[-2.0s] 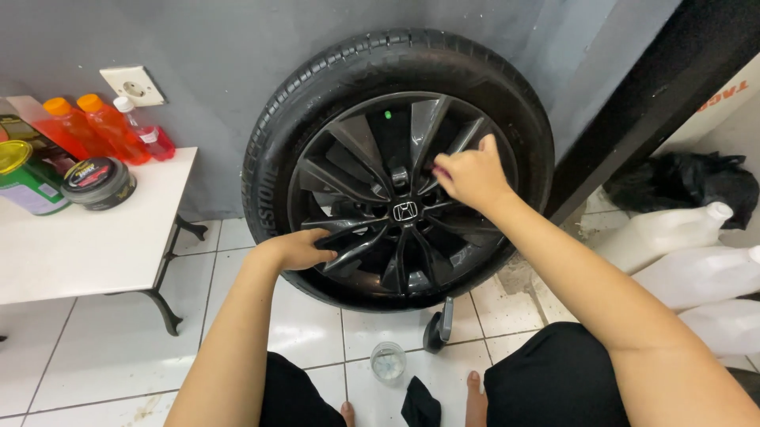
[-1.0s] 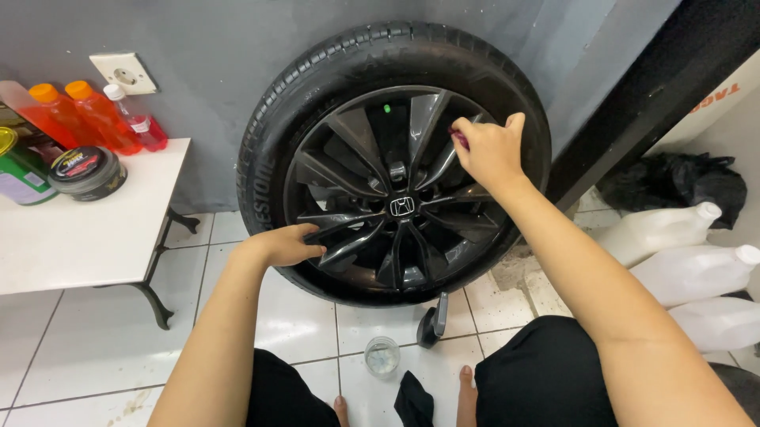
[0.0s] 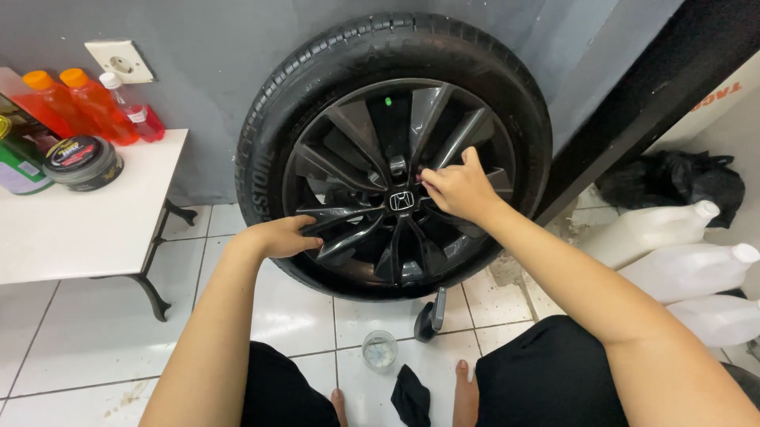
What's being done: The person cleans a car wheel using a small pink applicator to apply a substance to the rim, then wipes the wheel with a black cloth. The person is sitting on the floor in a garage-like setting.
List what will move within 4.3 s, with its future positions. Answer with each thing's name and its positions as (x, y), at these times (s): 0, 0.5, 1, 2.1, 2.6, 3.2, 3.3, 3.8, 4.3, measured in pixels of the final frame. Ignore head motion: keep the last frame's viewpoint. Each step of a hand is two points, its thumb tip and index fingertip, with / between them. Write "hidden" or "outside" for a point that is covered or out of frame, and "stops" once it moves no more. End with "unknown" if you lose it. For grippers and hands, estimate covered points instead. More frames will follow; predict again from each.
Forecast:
small pink applicator: (420, 179) (483, 131) (470, 141) (482, 123) (467, 135) (433, 161) (435, 155) (424, 161) (422, 167)
right hand: (429, 180)/(431, 181) (478, 135)/(479, 134) (471, 151)/(471, 147) (479, 130)/(479, 129) (460, 150)/(457, 146) (437, 163)/(438, 160) (439, 158)/(438, 153) (432, 165)/(427, 161) (427, 170)/(429, 167)

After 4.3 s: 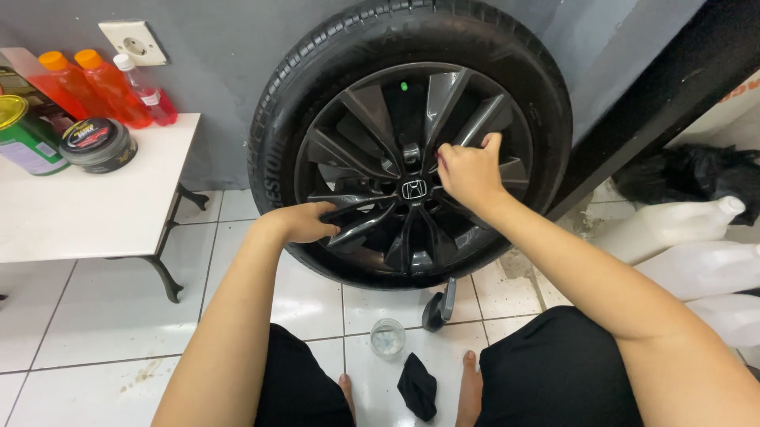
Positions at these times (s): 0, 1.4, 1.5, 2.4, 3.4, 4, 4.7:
small pink applicator: (438, 157) hidden hidden hidden hidden (387, 160) (401, 172)
left hand: (331, 230)/(329, 208) (345, 231)/(340, 209) (345, 231)/(338, 207) (347, 227)/(335, 207) (343, 227)/(334, 205) (342, 228)/(334, 206) (330, 230)/(323, 207)
right hand: (443, 160)/(445, 157) (415, 163)/(415, 161) (415, 156)/(415, 156) (410, 161)/(411, 157) (398, 164)/(399, 157) (392, 179)/(386, 162) (407, 189)/(394, 173)

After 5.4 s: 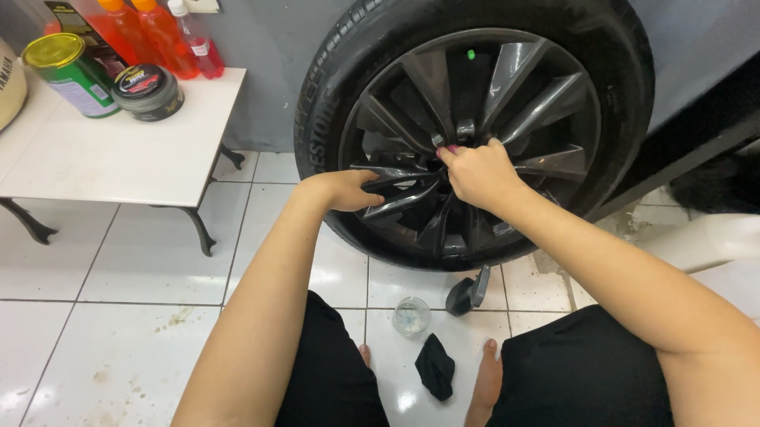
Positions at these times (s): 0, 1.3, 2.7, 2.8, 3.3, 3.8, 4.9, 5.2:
small pink applicator: (449, 149) (470, 161) (489, 148) (500, 136) (512, 161) (472, 175) (439, 184) (429, 175)
right hand: (454, 170)/(441, 151) (470, 170)/(470, 153) (479, 152)/(488, 141) (493, 139)/(503, 129) (504, 163)/(512, 154) (471, 178)/(472, 171) (441, 188)/(440, 178) (432, 176)/(433, 169)

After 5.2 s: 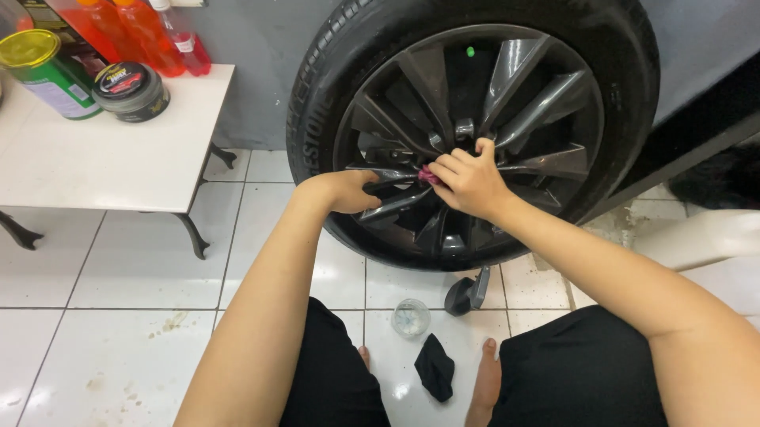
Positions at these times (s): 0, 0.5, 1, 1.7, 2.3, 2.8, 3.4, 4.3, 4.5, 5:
small pink applicator: (427, 176) (397, 183) (350, 179) (420, 272) (411, 320) (404, 322) stops
black cloth: (435, 368) (435, 368) (435, 368) (435, 368) (435, 368) (435, 368) (446, 373) (521, 156) (565, 132) (511, 114)
left hand: (374, 201)/(371, 179) (332, 107)/(329, 121) (324, 103)/(322, 118) (380, 141)/(351, 149) (439, 202)/(430, 198) (418, 224)/(420, 214) (432, 237)/(436, 220) (484, 174)/(460, 163) (489, 197)/(481, 183) (453, 238)/(445, 216)
right hand: (430, 175)/(431, 168) (404, 185)/(399, 175) (358, 177)/(352, 174) (424, 275)/(421, 273) (419, 320)/(418, 323) (426, 318)/(425, 315) (460, 368)/(461, 367) (580, 126)/(554, 128) (619, 88)/(611, 86) (500, 144)/(476, 137)

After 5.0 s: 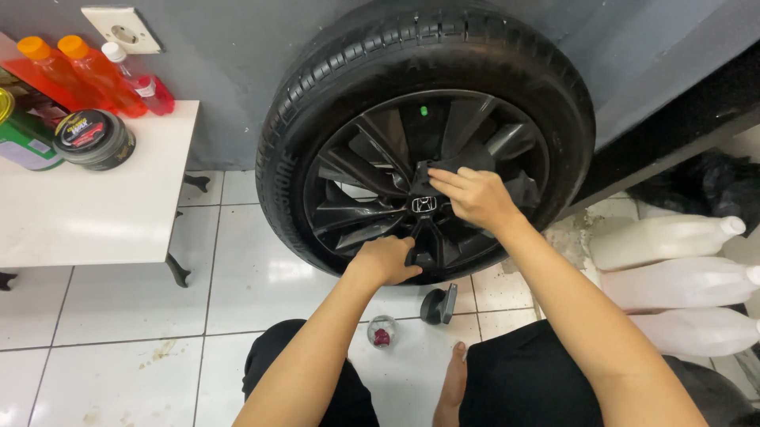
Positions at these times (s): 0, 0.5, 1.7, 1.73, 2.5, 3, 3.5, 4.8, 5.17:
black cloth: (461, 167) (442, 135) (447, 183) (445, 185) (477, 162) (479, 160) (472, 143) (475, 163) (476, 159)
right hand: (455, 187)/(433, 181) (450, 147)/(432, 125) (462, 178)/(438, 161) (460, 182)/(436, 171) (454, 165)/(473, 138) (457, 171)/(490, 135) (442, 175)/(454, 141) (452, 203)/(452, 197) (450, 200)/(453, 191)

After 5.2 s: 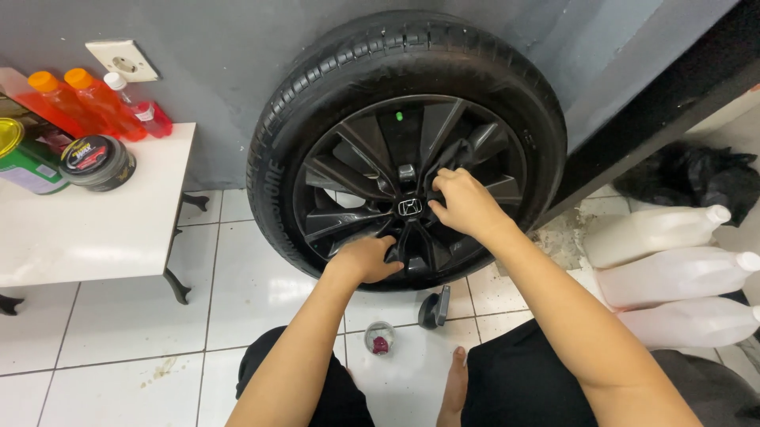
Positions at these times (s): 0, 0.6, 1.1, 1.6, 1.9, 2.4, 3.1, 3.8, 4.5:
black cloth: (454, 160) (439, 199) (417, 172) (419, 173) (421, 170) (425, 182) (398, 188) (391, 194) (384, 202)
right hand: (434, 202)/(437, 193) (445, 189)/(445, 191) (405, 199)/(401, 198) (398, 209)/(401, 200) (409, 193)/(403, 192) (409, 215)/(401, 205) (393, 214)/(395, 214) (392, 235)/(387, 219) (398, 198)/(391, 196)

